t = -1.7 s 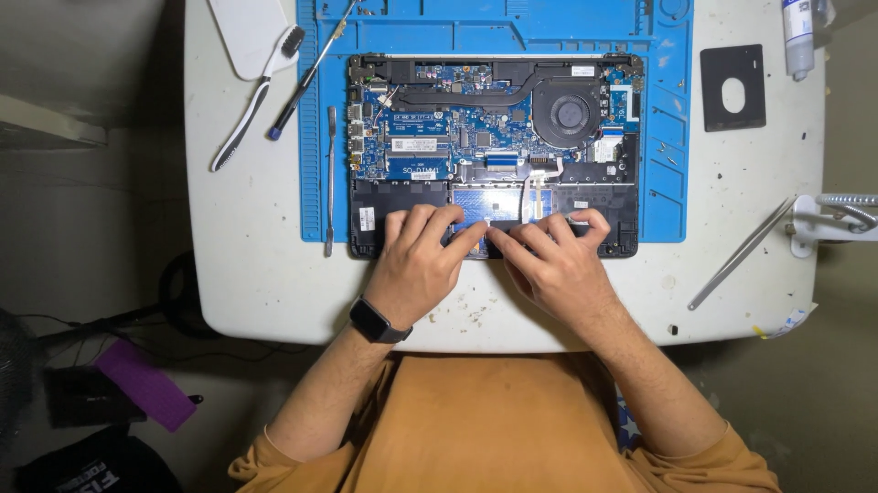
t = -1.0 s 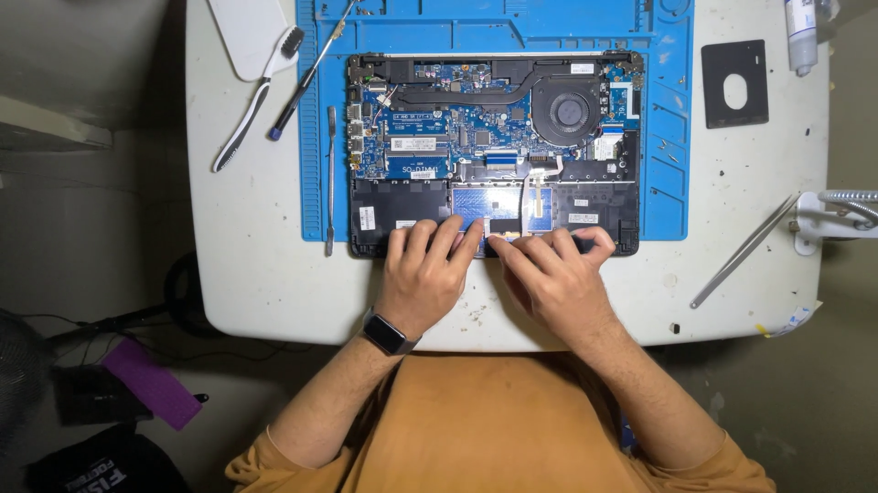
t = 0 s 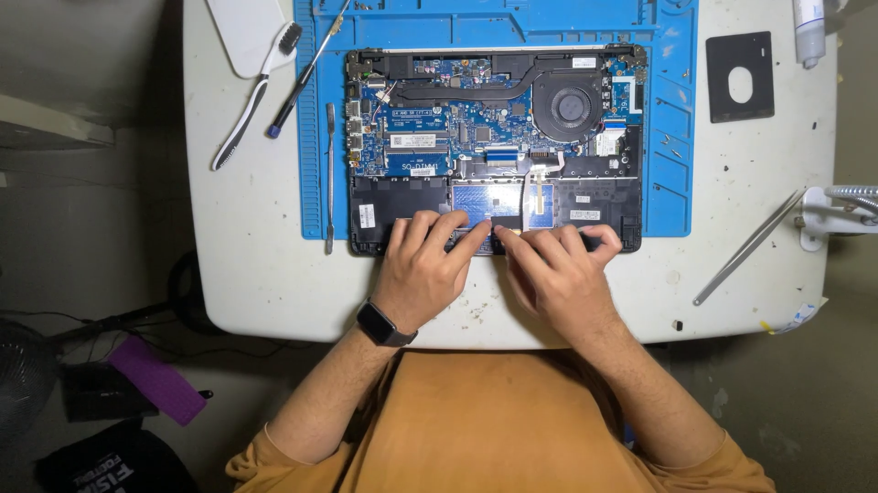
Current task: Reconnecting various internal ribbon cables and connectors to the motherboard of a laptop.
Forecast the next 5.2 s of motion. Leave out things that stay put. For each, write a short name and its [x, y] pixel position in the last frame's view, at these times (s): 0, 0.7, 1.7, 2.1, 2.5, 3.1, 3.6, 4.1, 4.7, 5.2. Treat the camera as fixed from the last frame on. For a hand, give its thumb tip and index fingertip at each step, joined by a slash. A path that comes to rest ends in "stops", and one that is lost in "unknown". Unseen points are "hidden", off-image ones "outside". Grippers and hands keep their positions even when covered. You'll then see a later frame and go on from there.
left hand: [462, 235]/[488, 226] [469, 223]/[479, 221] [478, 232]/[489, 220] [475, 245]/[486, 235] [470, 233]/[475, 216] [480, 237]/[478, 231] [472, 235]/[485, 233] [483, 230]/[485, 224] stops
right hand: [518, 251]/[502, 234] [506, 236]/[504, 219] [512, 243]/[513, 233] [496, 245]/[497, 231] [486, 250]/[490, 233] [487, 240]/[488, 235] [487, 234]/[486, 232] [491, 237]/[489, 232] stops

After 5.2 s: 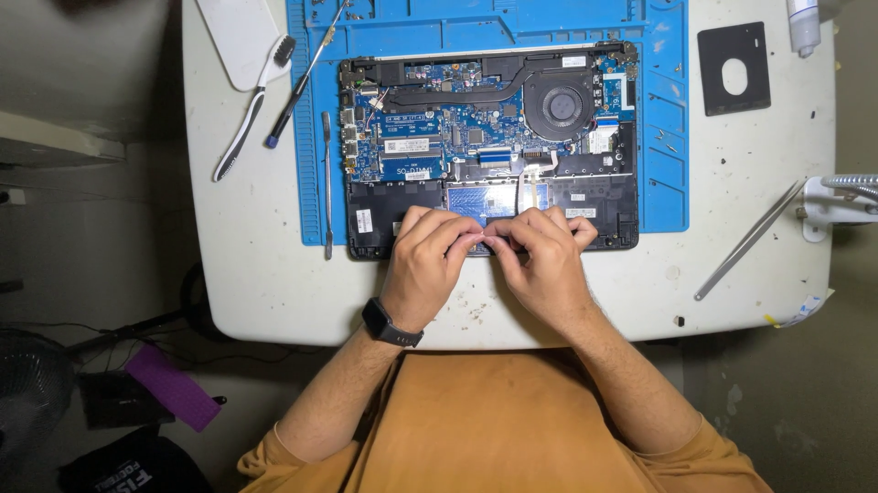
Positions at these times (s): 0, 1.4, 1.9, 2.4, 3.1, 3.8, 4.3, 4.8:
left hand: [481, 233]/[478, 230] [477, 243]/[485, 230] [479, 247]/[481, 226] [479, 252]/[481, 225] [482, 257]/[484, 232] [481, 255]/[481, 229] [479, 254]/[477, 224] [461, 247]/[481, 227]
right hand: [492, 240]/[491, 236] [511, 241]/[504, 238] [512, 244]/[505, 239] [504, 253]/[496, 243] [509, 260]/[495, 243] [511, 251]/[499, 234] [504, 259]/[497, 242] [496, 259]/[494, 238]

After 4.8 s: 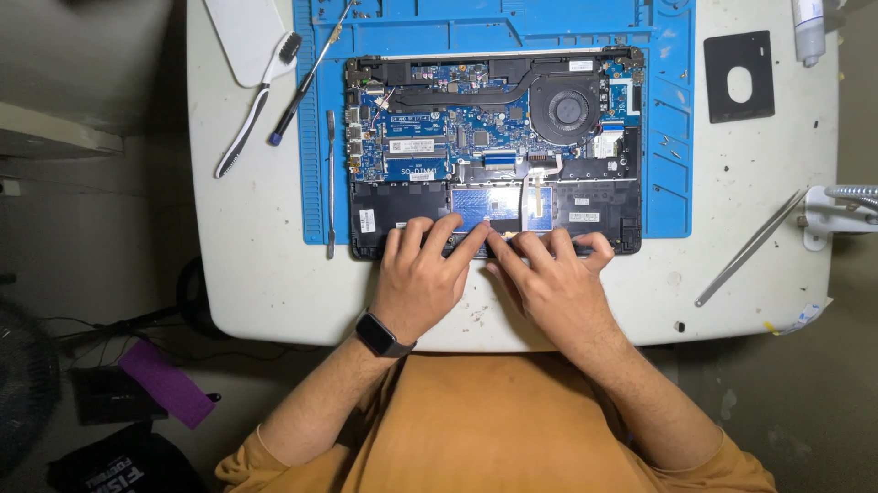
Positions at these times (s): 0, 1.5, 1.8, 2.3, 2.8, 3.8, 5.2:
left hand: [463, 246]/[484, 227] [471, 246]/[485, 230] [471, 250]/[485, 231] [463, 249]/[480, 230] [412, 231]/[434, 214] [396, 226]/[414, 213] [533, 270]/[529, 209]
right hand: [498, 259]/[496, 238] [497, 265]/[495, 243] [512, 251]/[503, 231] [517, 231]/[500, 222] [521, 223]/[510, 217] [563, 172]/[571, 149] [557, 176]/[554, 175]

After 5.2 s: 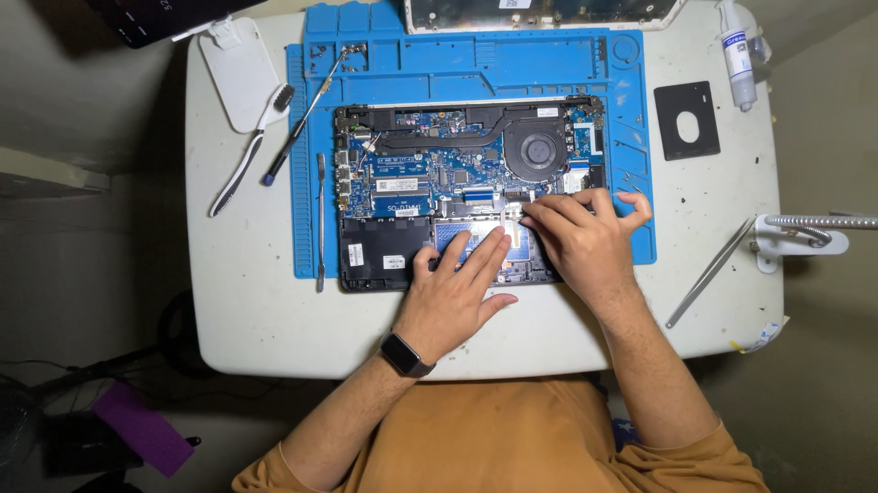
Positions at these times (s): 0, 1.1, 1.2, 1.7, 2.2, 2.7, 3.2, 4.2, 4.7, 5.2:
left hand: [514, 297]/[508, 240] [472, 200]/[476, 191] [471, 204]/[478, 198] [461, 220]/[477, 219] [463, 212]/[479, 207] [465, 205]/[474, 202] [468, 202]/[476, 199] [464, 202]/[464, 192] [469, 198]/[474, 183] [459, 203]/[472, 194]
right hand: [533, 210]/[530, 210] [498, 193]/[493, 189] [499, 193]/[492, 189] [491, 195]/[490, 190] [493, 186]/[491, 184] [514, 182]/[514, 177] [496, 198]/[500, 192] [494, 200]/[494, 194] stops

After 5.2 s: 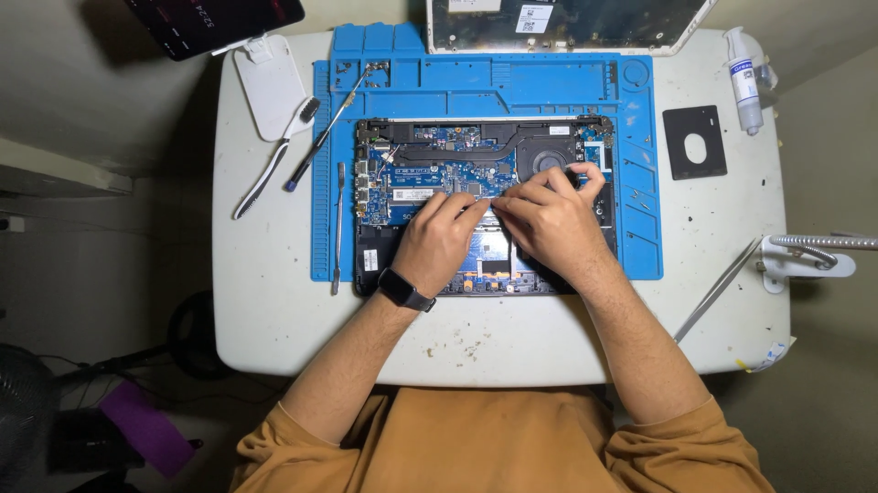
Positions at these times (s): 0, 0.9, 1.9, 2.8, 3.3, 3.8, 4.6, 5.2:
left hand: [471, 214]/[484, 205] [484, 220]/[483, 215] [295, 212]/[322, 242] [538, 252]/[512, 256] [568, 214]/[582, 206] stops
right hand: [504, 211]/[500, 205] [500, 217]/[509, 218] [675, 167]/[684, 231] [603, 196]/[601, 196] [614, 194]/[610, 199] [612, 196]/[611, 199] stops

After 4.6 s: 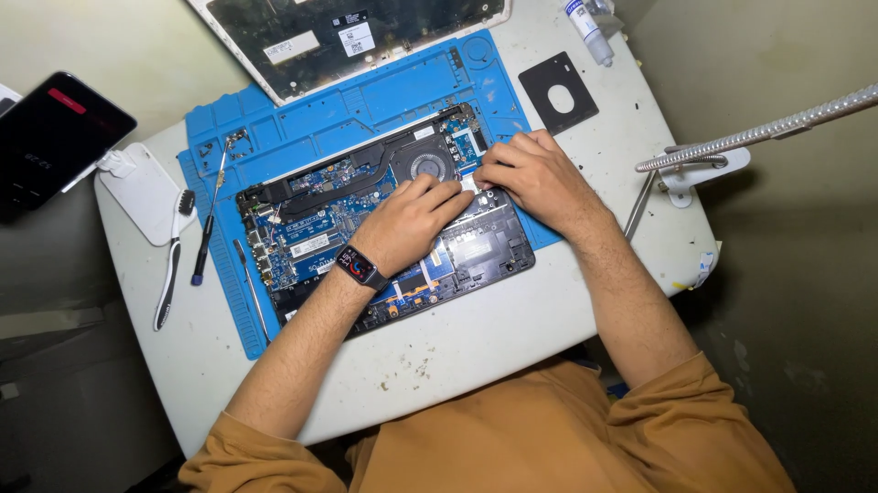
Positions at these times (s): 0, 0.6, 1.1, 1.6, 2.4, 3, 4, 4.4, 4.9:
left hand: [454, 209]/[468, 200] [453, 207]/[469, 200] [455, 207]/[472, 199] [457, 207]/[473, 197] [457, 206]/[475, 195] [458, 209]/[475, 196] [450, 207]/[476, 189] [465, 183]/[458, 170] [471, 197]/[440, 150]

